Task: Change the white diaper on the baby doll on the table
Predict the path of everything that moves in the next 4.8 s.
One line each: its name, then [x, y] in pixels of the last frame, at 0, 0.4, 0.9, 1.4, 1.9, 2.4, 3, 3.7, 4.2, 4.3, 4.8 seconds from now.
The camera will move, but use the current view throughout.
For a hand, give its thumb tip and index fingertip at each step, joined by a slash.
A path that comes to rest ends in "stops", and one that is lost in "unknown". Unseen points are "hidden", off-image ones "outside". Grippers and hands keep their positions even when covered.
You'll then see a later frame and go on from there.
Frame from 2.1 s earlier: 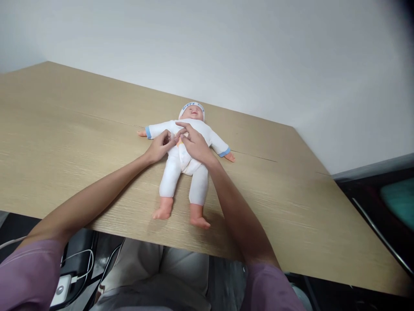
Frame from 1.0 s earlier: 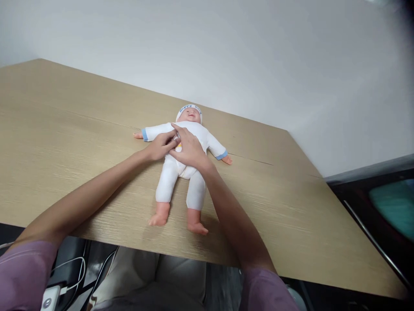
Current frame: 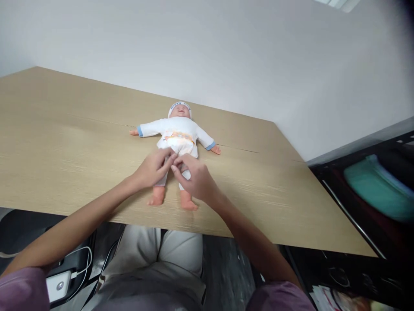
left hand: [175, 155]/[171, 160] [177, 161]/[168, 159] [173, 159]/[170, 159] [175, 159]/[168, 157] [176, 159]/[165, 152] [177, 157]/[168, 158] [177, 156]/[167, 159] [177, 156]/[167, 158] [177, 156]/[168, 157] [177, 155]/[168, 157] [168, 153]/[164, 150]
right hand: [175, 165]/[173, 166] [182, 165]/[183, 165] [177, 169]/[177, 165] [176, 167]/[181, 162] [183, 161]/[187, 162] [183, 161]/[188, 162] [180, 163]/[183, 165] [182, 162]/[184, 165] [183, 162]/[185, 165] [184, 162]/[185, 165] [192, 164]/[191, 161]

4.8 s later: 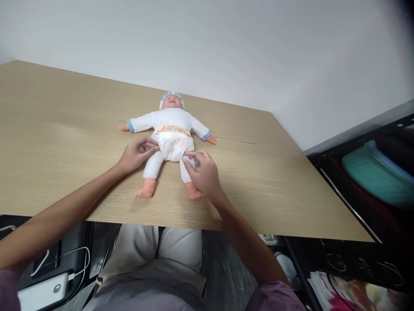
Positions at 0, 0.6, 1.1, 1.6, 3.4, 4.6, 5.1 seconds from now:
baby doll in white outfit: [173, 134] [173, 137] [184, 151] outside outside [163, 289] outside
white diaper with orange print: [173, 143] [175, 145] [175, 145] [175, 145] outside outside [205, 279]
left hand: [160, 147]/[157, 146] [154, 127]/[148, 119] [155, 142]/[143, 142] outside outside [214, 306]/[214, 282] outside/[217, 310]
right hand: [186, 159]/[185, 155] [195, 132]/[199, 123] [199, 138]/[200, 137] [200, 272]/[190, 255] [221, 308]/outside outside unknown

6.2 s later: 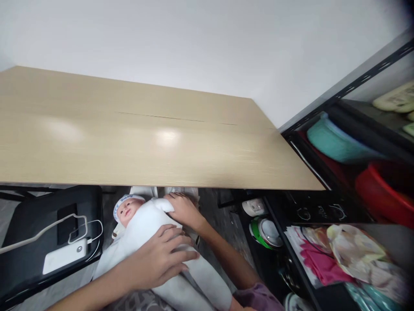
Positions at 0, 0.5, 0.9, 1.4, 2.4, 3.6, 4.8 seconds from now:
baby doll in white outfit: [155, 242] [150, 260] [168, 237] [173, 172] [167, 118] [163, 112] [163, 112]
white diaper with orange print: [182, 192] hidden hidden hidden hidden hidden [193, 225]
left hand: [186, 266]/[198, 256] [117, 264]/[113, 242] [129, 238]/[134, 211] [148, 156]/[141, 148] [151, 110]/[144, 105] [128, 112]/[123, 101] [189, 237]/[189, 221]
right hand: [168, 207]/[164, 203] [153, 215]/[150, 207] [196, 189]/[192, 181] [198, 158]/[199, 151] [184, 114]/[187, 109] [191, 133]/[197, 121] [201, 237]/[205, 216]

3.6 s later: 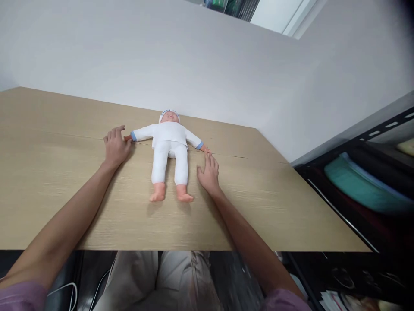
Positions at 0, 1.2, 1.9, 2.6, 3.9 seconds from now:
white diaper with orange print: hidden outside outside [165, 306] [163, 243]
left hand: [131, 140]/[126, 129] outside outside/[159, 290] outside/[154, 281] [138, 229]/[139, 229]
right hand: [199, 166]/[206, 153] outside outside/[177, 302] [190, 277]/[178, 269] [145, 242]/[151, 209]

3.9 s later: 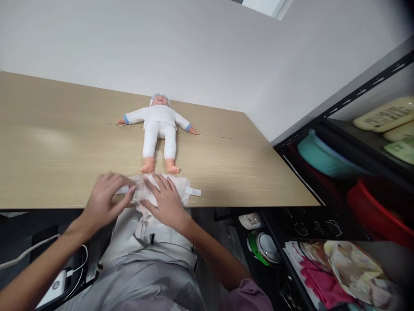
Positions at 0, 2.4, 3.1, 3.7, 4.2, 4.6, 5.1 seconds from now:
baby doll in white outfit: [160, 126] [161, 108] [158, 120] stops
white diaper with orange print: [155, 203] [157, 155] [156, 154] [156, 154] [157, 154] [158, 147] [162, 124]
left hand: [133, 188]/[134, 189] [173, 120]/[175, 114] [153, 150]/[163, 143] [126, 158]/[146, 158] [145, 167]/[148, 159] [146, 162]/[148, 156] [152, 115]/[148, 116]
right hand: [140, 202]/[144, 179] [159, 135]/[160, 138] [175, 147]/[165, 140] [180, 158]/[169, 157] [167, 170]/[164, 153] [175, 152]/[166, 148] [175, 114]/[173, 120]

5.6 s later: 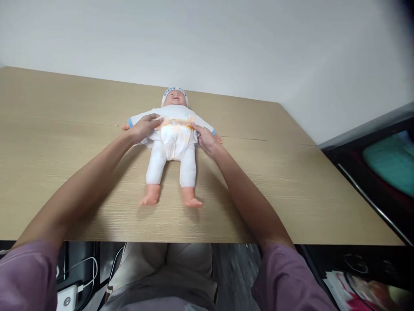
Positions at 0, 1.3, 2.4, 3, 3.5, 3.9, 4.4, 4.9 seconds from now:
white diaper with orange print: [175, 138] [175, 157] [176, 154] [165, 155] [171, 161] [171, 160] [168, 156] [177, 157]
left hand: [168, 118]/[160, 124] [198, 153]/[196, 138] [154, 136]/[151, 127] [143, 144]/[134, 151] [165, 132]/[164, 140] [162, 135]/[156, 138] [154, 130]/[151, 130] [175, 171]/[163, 168]
right hand: [188, 122]/[186, 127] [208, 142]/[212, 149] [197, 152]/[187, 137] [153, 141]/[151, 127] [162, 141]/[153, 121] [161, 137]/[154, 120] [176, 135]/[169, 133] [181, 172]/[183, 174]

